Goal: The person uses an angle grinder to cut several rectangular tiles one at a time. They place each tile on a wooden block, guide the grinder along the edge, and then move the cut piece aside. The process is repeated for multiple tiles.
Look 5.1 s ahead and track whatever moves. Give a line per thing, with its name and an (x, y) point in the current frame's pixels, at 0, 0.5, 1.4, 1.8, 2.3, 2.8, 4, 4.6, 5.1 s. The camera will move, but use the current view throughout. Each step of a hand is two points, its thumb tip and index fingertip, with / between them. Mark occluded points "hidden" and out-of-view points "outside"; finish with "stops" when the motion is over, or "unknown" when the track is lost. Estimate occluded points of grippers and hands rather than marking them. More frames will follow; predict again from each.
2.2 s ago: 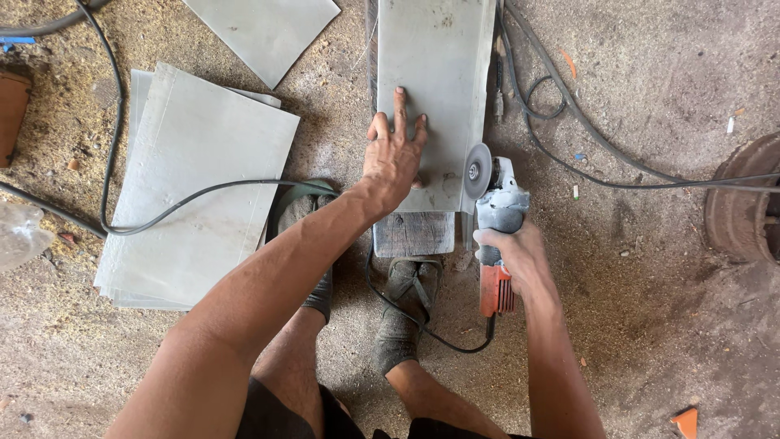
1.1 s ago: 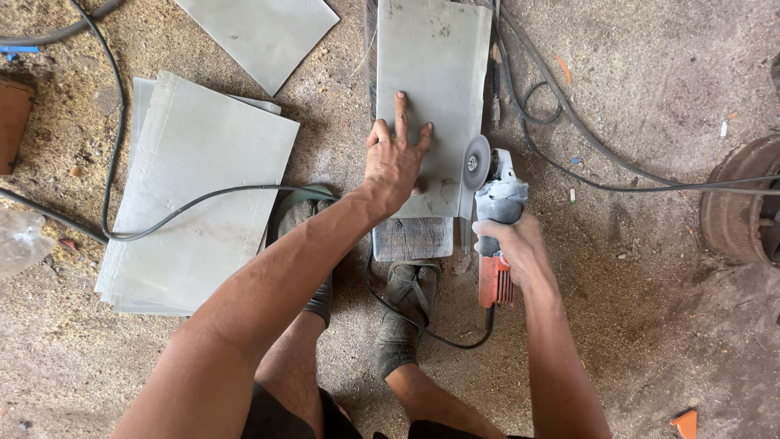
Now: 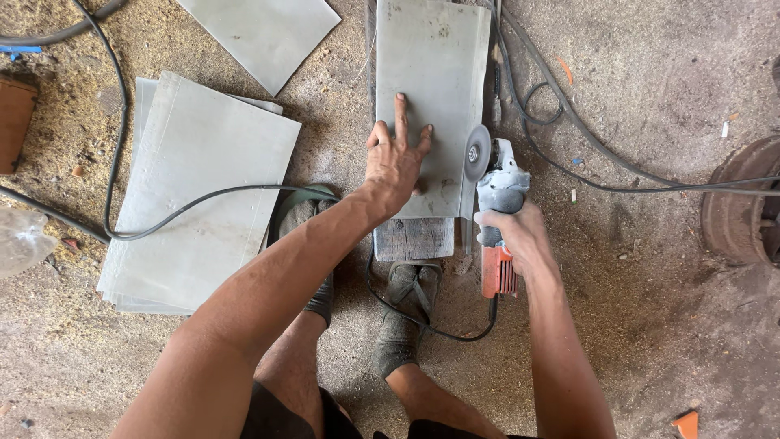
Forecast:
orange and grey angle grinder: (500, 209) (505, 214) (505, 262) (500, 259) (497, 253) (497, 247) (495, 241) (494, 237) (494, 233)
grey rectangular tile: (429, 109) (431, 121) (427, 165) stops
left hand: (400, 181)/(427, 126) (382, 182)/(425, 140) (418, 170)/(437, 83) (416, 167)/(437, 82) stops
right hand: (479, 219)/(486, 203) (486, 225)/(491, 211) (485, 276)/(492, 257) (480, 273)/(489, 254) (477, 266)/(484, 249) (477, 257)/(485, 241) (476, 254)/(481, 237) (474, 248)/(480, 233) (472, 246)/(480, 230)

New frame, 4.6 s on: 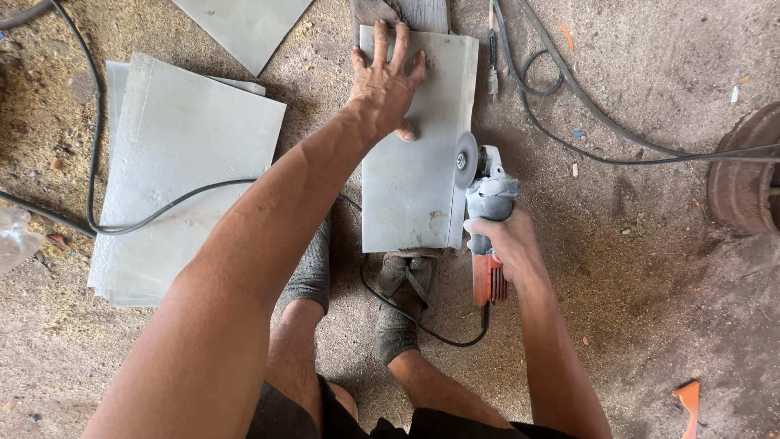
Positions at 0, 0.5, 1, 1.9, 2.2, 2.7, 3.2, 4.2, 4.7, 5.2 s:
orange and grey angle grinder: (490, 215) (490, 210) (490, 202) (491, 192) (492, 183) (493, 178) (493, 172) (496, 145) (498, 130) (497, 115)
right hand: (470, 227)/(476, 211) (467, 224)/(476, 208) (469, 214)/(476, 200) (470, 205)/(478, 186) (472, 197)/(478, 182) (472, 192)/(480, 177) (471, 186)/(478, 169) (474, 158)/(480, 141) (474, 145)/(482, 129) (475, 130)/(482, 115)

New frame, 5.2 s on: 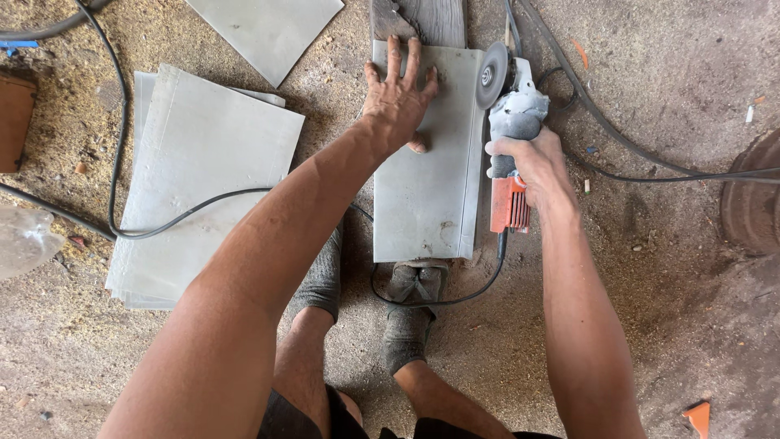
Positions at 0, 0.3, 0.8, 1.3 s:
orange and grey angle grinder: (514, 133) (516, 125) (520, 104) (518, 112)
right hand: (492, 147)/(498, 132) (494, 138)/(500, 122) (495, 117)/(500, 102) (494, 127)/(500, 108)

